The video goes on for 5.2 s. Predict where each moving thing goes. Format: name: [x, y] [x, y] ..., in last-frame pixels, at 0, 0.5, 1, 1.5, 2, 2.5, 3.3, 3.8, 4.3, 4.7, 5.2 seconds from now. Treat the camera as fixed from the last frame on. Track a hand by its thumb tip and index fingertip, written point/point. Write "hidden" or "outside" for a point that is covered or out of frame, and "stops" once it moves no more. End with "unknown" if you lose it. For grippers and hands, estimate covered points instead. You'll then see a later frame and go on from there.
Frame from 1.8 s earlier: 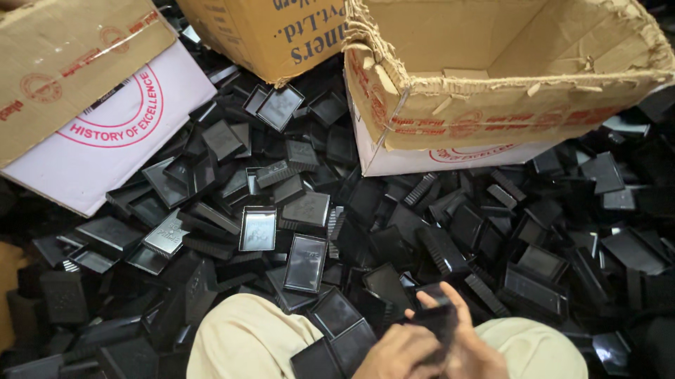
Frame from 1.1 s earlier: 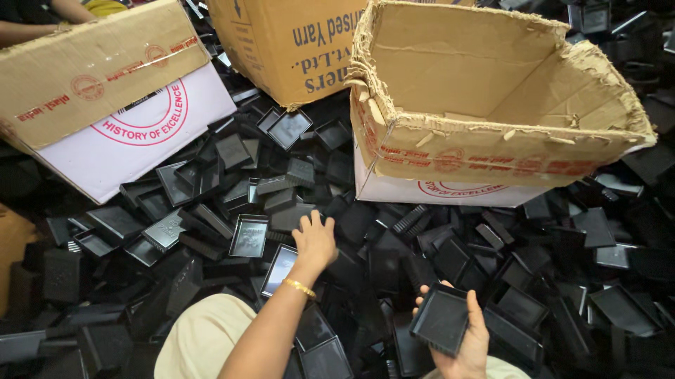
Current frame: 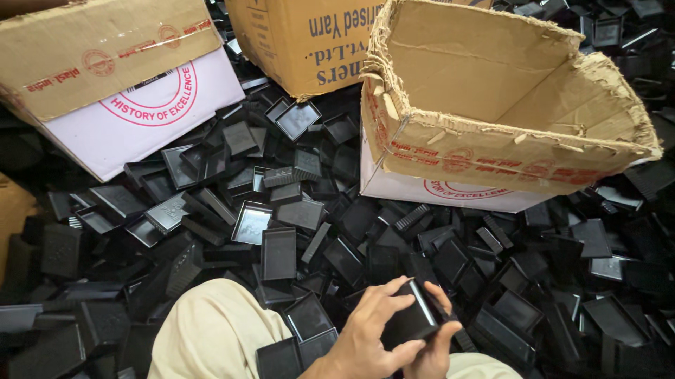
black plastic case half: [407, 314] [414, 317] [428, 312] hidden hidden hidden hidden hidden hidden hidden hidden
black plastic case half: hidden hidden hidden hidden hidden [556, 278] [542, 293] [488, 283] [438, 292] [430, 295] [437, 300]
black plastic case half: hidden hidden hidden hidden hidden hidden [430, 245] [433, 228] [421, 290] [424, 290] [431, 291]
left hand: [416, 345]/[406, 295] [421, 350]/[418, 309] [407, 341]/[408, 304] [345, 293]/[342, 272] [299, 285]/[299, 278] [364, 278]/[367, 273] [461, 262]/[446, 258] [412, 231]/[422, 210] [411, 324]/[415, 296] [412, 334]/[420, 310] [412, 329]/[419, 306]
right hand: [462, 325]/[433, 287] [461, 336]/[440, 294] [472, 321]/[446, 292] [563, 145]/[558, 148] [351, 296]/[351, 277] [540, 295]/[577, 296] [523, 297]/[569, 306] [527, 290]/[518, 271] [454, 293]/[443, 255] [449, 310]/[438, 257] [460, 311]/[446, 258]

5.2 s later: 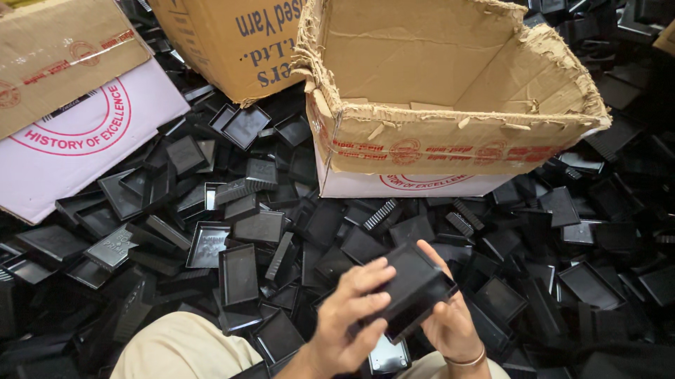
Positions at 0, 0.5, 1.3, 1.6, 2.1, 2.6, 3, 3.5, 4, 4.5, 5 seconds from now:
black plastic case half: [413, 295] [405, 291] [394, 282] [462, 132] hidden hidden hidden hidden hidden hidden hidden
black plastic case half: [406, 286] [399, 287] [394, 281] [462, 132] hidden hidden hidden hidden hidden hidden hidden
black plastic case: hidden hidden hidden hidden hidden [374, 282] [433, 252] [431, 253] [427, 175] [418, 102] hidden
left hand: [389, 330]/[391, 306] [389, 338]/[392, 325] [381, 303]/[372, 270] [411, 159]/[434, 113] [350, 297]/[351, 288] [353, 342]/[357, 310] [359, 302]/[373, 279] [348, 258]/[347, 243] [388, 193]/[408, 156] [364, 243]/[375, 238] [382, 280]/[389, 266]
right hand: [438, 302]/[421, 247] [432, 313]/[418, 249] [411, 285]/[410, 259] [390, 281]/[405, 252] [402, 273]/[423, 248] [373, 308]/[387, 282] [421, 246]/[460, 227] [458, 240]/[440, 232] [408, 258]/[414, 250] [367, 307]/[381, 286] [474, 263]/[477, 242]

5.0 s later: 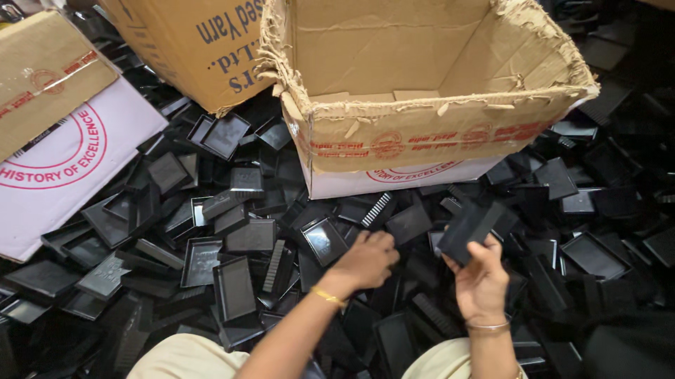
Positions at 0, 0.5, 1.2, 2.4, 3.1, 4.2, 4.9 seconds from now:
black plastic case half: [471, 232] [407, 269] [388, 262] [394, 262] [350, 67] hidden hidden
black plastic case half: hidden [385, 259] [379, 262] [394, 262] [350, 67] hidden hidden
black plastic case: hidden hidden hidden hidden hidden [410, 224] [399, 262]
left hand: [385, 272]/[391, 257] [385, 265]/[378, 231] [381, 287]/[370, 247] [371, 277]/[365, 255] [377, 212]/[385, 205] [406, 239]/[422, 213] [398, 290]/[388, 253]
right hand: [473, 246]/[476, 223] [408, 276]/[406, 225] [399, 283]/[399, 232] [416, 251]/[410, 234] [379, 284]/[379, 275] [389, 308]/[401, 270] [407, 291]/[408, 246]

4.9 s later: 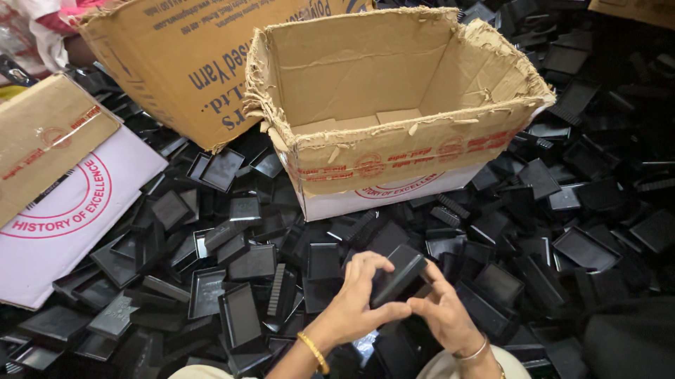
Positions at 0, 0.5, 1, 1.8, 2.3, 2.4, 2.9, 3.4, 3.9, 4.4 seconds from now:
black plastic case: [398, 276] [393, 288] [404, 285] [405, 119] stops
black plastic case half: hidden hidden hidden hidden [487, 256] [476, 279] [435, 284] [436, 287] [445, 294] [457, 291]
black plastic case half: hidden hidden hidden hidden hidden hidden [417, 270] [428, 285] [445, 294] [457, 291]
left hand: [398, 303]/[385, 268] [398, 328]/[397, 289] [381, 318]/[382, 278] [405, 212]/[414, 202] [400, 250]/[396, 235] [401, 246]/[395, 234] [421, 292]/[411, 259] [436, 319]/[434, 278] [436, 314]/[425, 283] [437, 307]/[429, 270]
right hand: [408, 304]/[405, 259] [409, 314]/[407, 255] [424, 280]/[413, 256] [409, 306]/[407, 291] [518, 262]/[500, 251] [514, 254]/[486, 254] [477, 262]/[446, 235] [476, 279]/[438, 256] [508, 270]/[466, 275] [522, 270]/[479, 275]

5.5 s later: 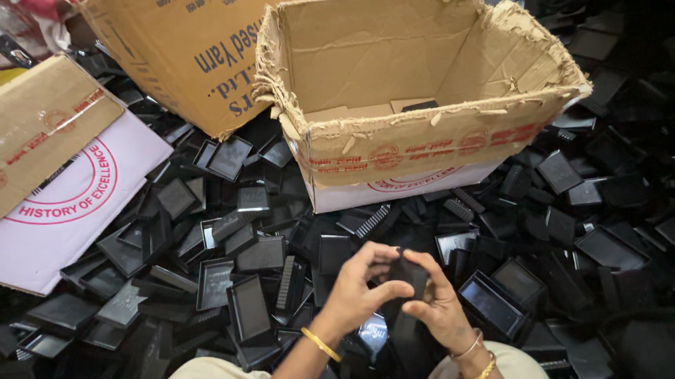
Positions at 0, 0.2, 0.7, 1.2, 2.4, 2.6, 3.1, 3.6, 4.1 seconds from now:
black plastic case: [405, 284] [436, 266] [457, 117] hidden hidden hidden hidden hidden hidden
black plastic case: hidden hidden hidden [480, 262] [409, 297] [406, 300] [366, 77] hidden hidden
black plastic case half: hidden hidden hidden hidden hidden hidden [390, 334] [460, 266] [400, 296]
left hand: [413, 289]/[400, 255] [417, 309]/[410, 265] [409, 160]/[422, 116] [415, 264]/[406, 241] [380, 331]/[376, 288] [377, 325]/[375, 291] [397, 201]/[397, 182] [391, 305]/[378, 276] [389, 343]/[378, 285]
right hand: [408, 301]/[411, 252] [453, 264]/[439, 241] [469, 286]/[491, 268] [466, 275]/[483, 247] [423, 306]/[427, 260] [424, 300]/[422, 274] [397, 352]/[394, 312] [480, 283]/[463, 274] [404, 331]/[409, 264]

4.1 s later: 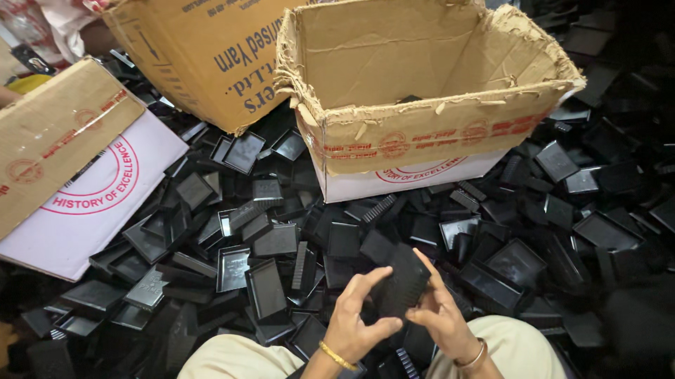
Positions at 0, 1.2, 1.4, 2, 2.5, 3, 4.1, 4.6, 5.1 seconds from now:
black plastic case half: [407, 282] [396, 37] hidden hidden hidden hidden hidden hidden hidden
black plastic case half: [397, 282] [396, 37] hidden hidden hidden hidden hidden hidden hidden
black plastic case half: [515, 264] [515, 264] [491, 258] [501, 254] [501, 261] [439, 289] [445, 228] [372, 114] hidden
black plastic case half: hidden hidden hidden hidden [445, 246] [418, 268] [444, 230] [372, 114] hidden
left hand: [398, 325]/[386, 271] [377, 101]/[384, 47] [418, 216]/[432, 205] [451, 248]/[459, 222] [449, 259]/[446, 226] [414, 301]/[415, 258] [406, 214]/[422, 188] [443, 239]/[442, 228] [416, 258]/[404, 235]
right hand: [412, 315]/[415, 253] [476, 310]/[490, 284] [484, 285]/[506, 269] [479, 265]/[537, 254] [514, 261]/[530, 242] [455, 285]/[455, 243] [450, 262]/[463, 231] [469, 266]/[481, 253] [465, 323]/[481, 291]

